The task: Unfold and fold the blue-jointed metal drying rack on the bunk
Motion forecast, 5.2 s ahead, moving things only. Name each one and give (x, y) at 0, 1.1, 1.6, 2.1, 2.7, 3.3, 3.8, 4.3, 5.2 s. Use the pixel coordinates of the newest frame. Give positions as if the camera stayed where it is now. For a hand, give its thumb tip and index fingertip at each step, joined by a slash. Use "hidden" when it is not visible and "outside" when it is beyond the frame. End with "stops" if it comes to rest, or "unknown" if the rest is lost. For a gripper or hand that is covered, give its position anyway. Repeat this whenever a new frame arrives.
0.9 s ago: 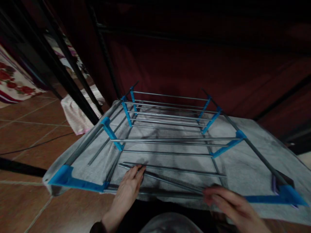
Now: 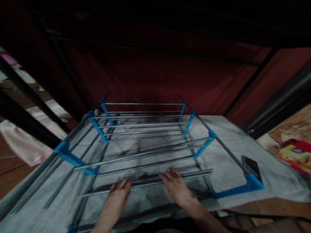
thin metal rod: (146, 153) (146, 153) (142, 159) (140, 155) (139, 155) (134, 153) (138, 151) stops
bunch of metal rods: (150, 182) (152, 167) stops
left hand: (124, 191)/(134, 183) (110, 170)/(107, 169) (103, 161)/(100, 155) (100, 151)/(101, 148) (99, 150)/(99, 149) (98, 149)/(98, 148) outside (67, 140)/(70, 142) unknown
right hand: (168, 184)/(159, 179) (161, 173)/(149, 168) (159, 166)/(149, 161) (160, 162)/(150, 157) (162, 161)/(152, 155) (144, 152)/(135, 147) (138, 151)/(134, 146) (132, 150)/(131, 149) (126, 151)/(129, 152)

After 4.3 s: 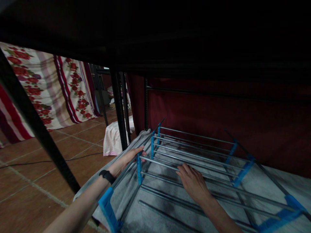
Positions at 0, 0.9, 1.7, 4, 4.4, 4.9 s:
metal rack with blue joints: (192, 170) hidden (191, 171) (202, 166) stops
thin metal rod: (192, 174) (192, 175) (191, 176) (190, 167) (194, 169) (193, 171)
right hand: (179, 173)/(178, 171) (174, 171)/(175, 173) (174, 172)/(175, 174) (236, 185)/(227, 176) (253, 198)/(243, 183) (282, 211)/(284, 198)

